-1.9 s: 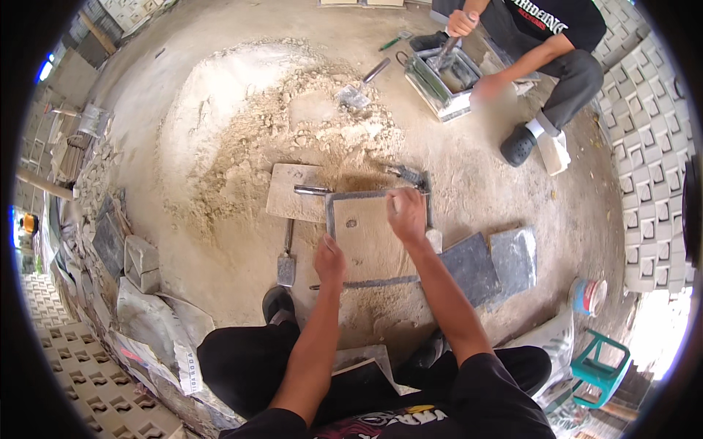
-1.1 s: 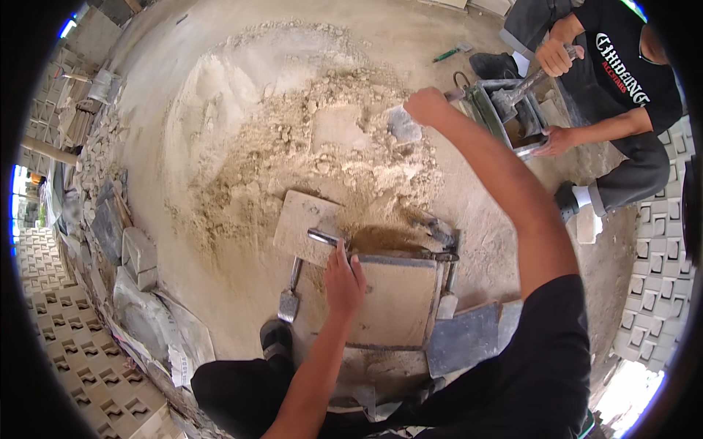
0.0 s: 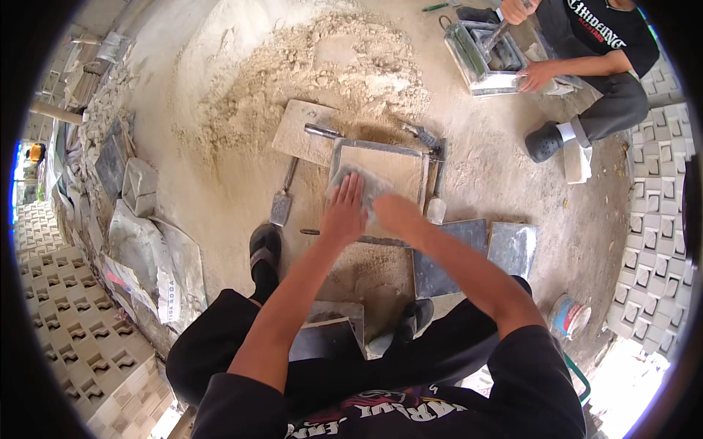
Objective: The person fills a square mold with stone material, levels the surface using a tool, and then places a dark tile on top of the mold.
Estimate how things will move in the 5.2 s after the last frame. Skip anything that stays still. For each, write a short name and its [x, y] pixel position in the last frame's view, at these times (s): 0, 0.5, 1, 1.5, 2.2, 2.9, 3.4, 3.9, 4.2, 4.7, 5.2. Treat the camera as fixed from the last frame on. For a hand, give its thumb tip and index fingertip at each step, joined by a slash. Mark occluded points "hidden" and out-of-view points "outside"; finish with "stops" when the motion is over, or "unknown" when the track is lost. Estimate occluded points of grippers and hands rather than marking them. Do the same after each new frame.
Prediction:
flat metal trowel with rectangular blade: [368, 193] [375, 205] [366, 253] [407, 213] [403, 221] [411, 234] [414, 161] [375, 257] [358, 161] [350, 277] [352, 231]
left hand: [366, 208]/[359, 179] [379, 219]/[372, 189] [368, 265]/[360, 239] [406, 223]/[400, 195] [401, 230]/[396, 203] [406, 245]/[405, 218] [417, 173]/[409, 147] [380, 264]/[366, 238] [362, 173]/[345, 150] [352, 283]/[336, 260] [357, 251]/[342, 225]
right hand: [378, 211]/[383, 214] [394, 225]/[397, 228] [381, 278]/[382, 279] [413, 241]/[414, 244] [410, 246]/[412, 244] [412, 262]/[414, 263] [428, 189]/[427, 190] [392, 275]/[393, 277] [381, 182]/[384, 183] [371, 289]/[373, 289] [367, 256]/[370, 257]

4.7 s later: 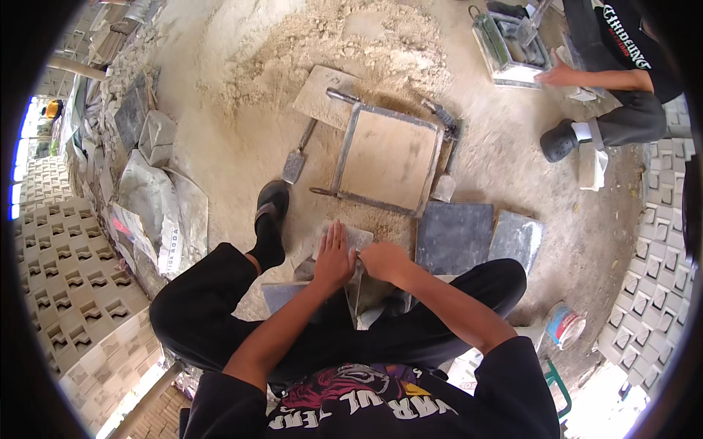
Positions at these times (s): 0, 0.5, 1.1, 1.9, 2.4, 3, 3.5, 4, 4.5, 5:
flat metal trowel with rectangular blade: [353, 241] [360, 196] [360, 199] [402, 102] [388, 85] [399, 104] [409, 141] [399, 117] [379, 172] [378, 130]
left hand: [353, 248]/[340, 223] [362, 216]/[351, 188] [359, 218]/[350, 191] [373, 137]/[350, 117] [377, 144]/[349, 120] [348, 133]/[342, 125] [338, 139]/[348, 139] [348, 142]/[348, 137] [366, 149]/[359, 131] [353, 145]/[343, 128]
right hand: [371, 256]/[373, 256] [372, 222]/[375, 223] [376, 223]/[377, 223] [410, 114]/[414, 115] [390, 95]/[395, 94] [411, 124]/[419, 128] [416, 165]/[423, 167] [406, 140]/[412, 138] [378, 195]/[377, 183] [382, 158]/[382, 151]

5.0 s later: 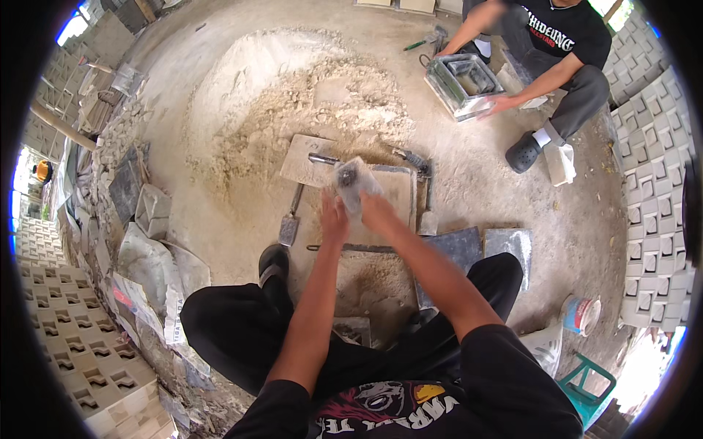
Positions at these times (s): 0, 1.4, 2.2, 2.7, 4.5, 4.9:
flat metal trowel with rectangular blade: [357, 184] [350, 223] [367, 177] [372, 217] [396, 236] [397, 189]
left hand: [338, 201]/[327, 189] [296, 212]/[309, 214] [311, 207]/[323, 206] [301, 209]/[324, 211] [358, 218]/[339, 200] [343, 214]/[325, 201]
right hand: [366, 208]/[364, 203] [352, 246]/[354, 235] [369, 200]/[372, 192] [385, 243]/[383, 233] [406, 263]/[408, 249] [403, 211]/[405, 201]

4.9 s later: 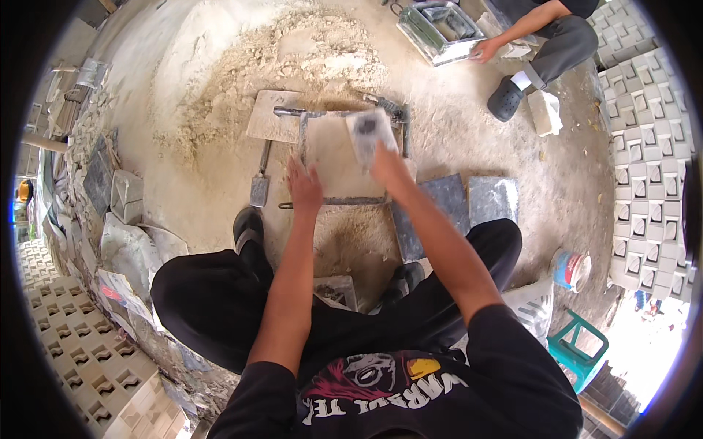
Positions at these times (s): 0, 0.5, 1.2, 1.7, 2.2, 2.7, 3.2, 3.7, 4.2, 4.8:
flat metal trowel with rectangular blade: [371, 135] [359, 150] [346, 97] [329, 90] [361, 118] [391, 164] [401, 151] [368, 171] [365, 193] [354, 160]
left hand: [315, 166]/[295, 155] [294, 163]/[296, 159] [312, 131]/[299, 130] [318, 135]/[297, 131] [313, 134]/[297, 126] [362, 171]/[352, 149] [368, 167]/[359, 146] [301, 160]/[294, 162] [278, 167]/[292, 165] [285, 165]/[296, 168]
right hand: [379, 158]/[381, 148] [373, 186]/[373, 170] [355, 104]/[360, 104] [333, 99]/[336, 98] [383, 139]/[386, 130] [420, 194]/[416, 180] [418, 180]/[418, 168] [385, 194]/[383, 184] [384, 216]/[383, 204] [372, 183]/[370, 173]

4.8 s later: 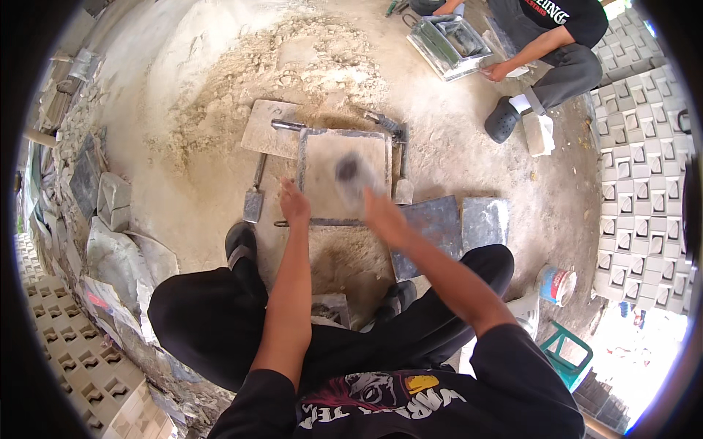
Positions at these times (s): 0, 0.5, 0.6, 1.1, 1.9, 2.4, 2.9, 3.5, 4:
flat metal trowel with rectangular blade: [356, 179] [375, 131] [375, 150] [382, 131] [391, 186] [385, 206] [385, 142] [357, 151] [345, 217]
left hand: [284, 179]/[293, 182] [291, 178]/[295, 182] [291, 177]/[295, 181] [297, 183]/[299, 185] [382, 178]/[376, 151] [378, 196]/[371, 169] [383, 133]/[377, 109] [355, 143]/[348, 118] [340, 208]/[330, 182]
right hand: [372, 204]/[371, 193] [384, 158]/[385, 145] [387, 179]/[387, 165] [393, 159]/[394, 150] [398, 211]/[390, 195] [397, 228]/[389, 215] [402, 159]/[397, 151] [375, 172]/[369, 163] [358, 237]/[356, 230]

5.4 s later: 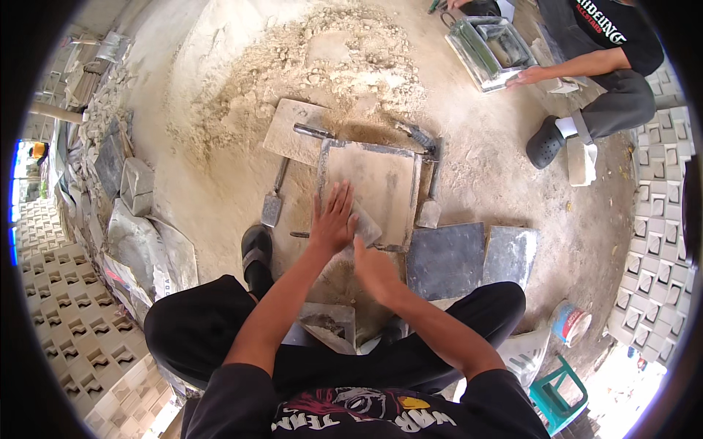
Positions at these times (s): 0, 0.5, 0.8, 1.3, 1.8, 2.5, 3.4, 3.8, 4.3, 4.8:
flat metal trowel with rectangular blade: [358, 228] [343, 201] [367, 228] [433, 238] [344, 209] [378, 208] [406, 164] [361, 237] [369, 147] [346, 224]
left hand: [354, 209]/[349, 182] [345, 186]/[340, 159] [367, 220]/[358, 193] [440, 236]/[449, 211] [348, 193]/[357, 167] [391, 192]/[403, 169] [416, 151]/[426, 128] [376, 221]/[388, 197] [379, 135]/[388, 113] [354, 210]/[358, 183]
right hand: [362, 250]/[362, 241] [350, 227]/[349, 217] [376, 257]/[378, 250] [424, 274]/[431, 261] [341, 235]/[345, 221] [365, 233]/[380, 210] [397, 186]/[420, 153] [349, 260]/[377, 230] [356, 171]/[385, 140] [339, 253]/[358, 221]

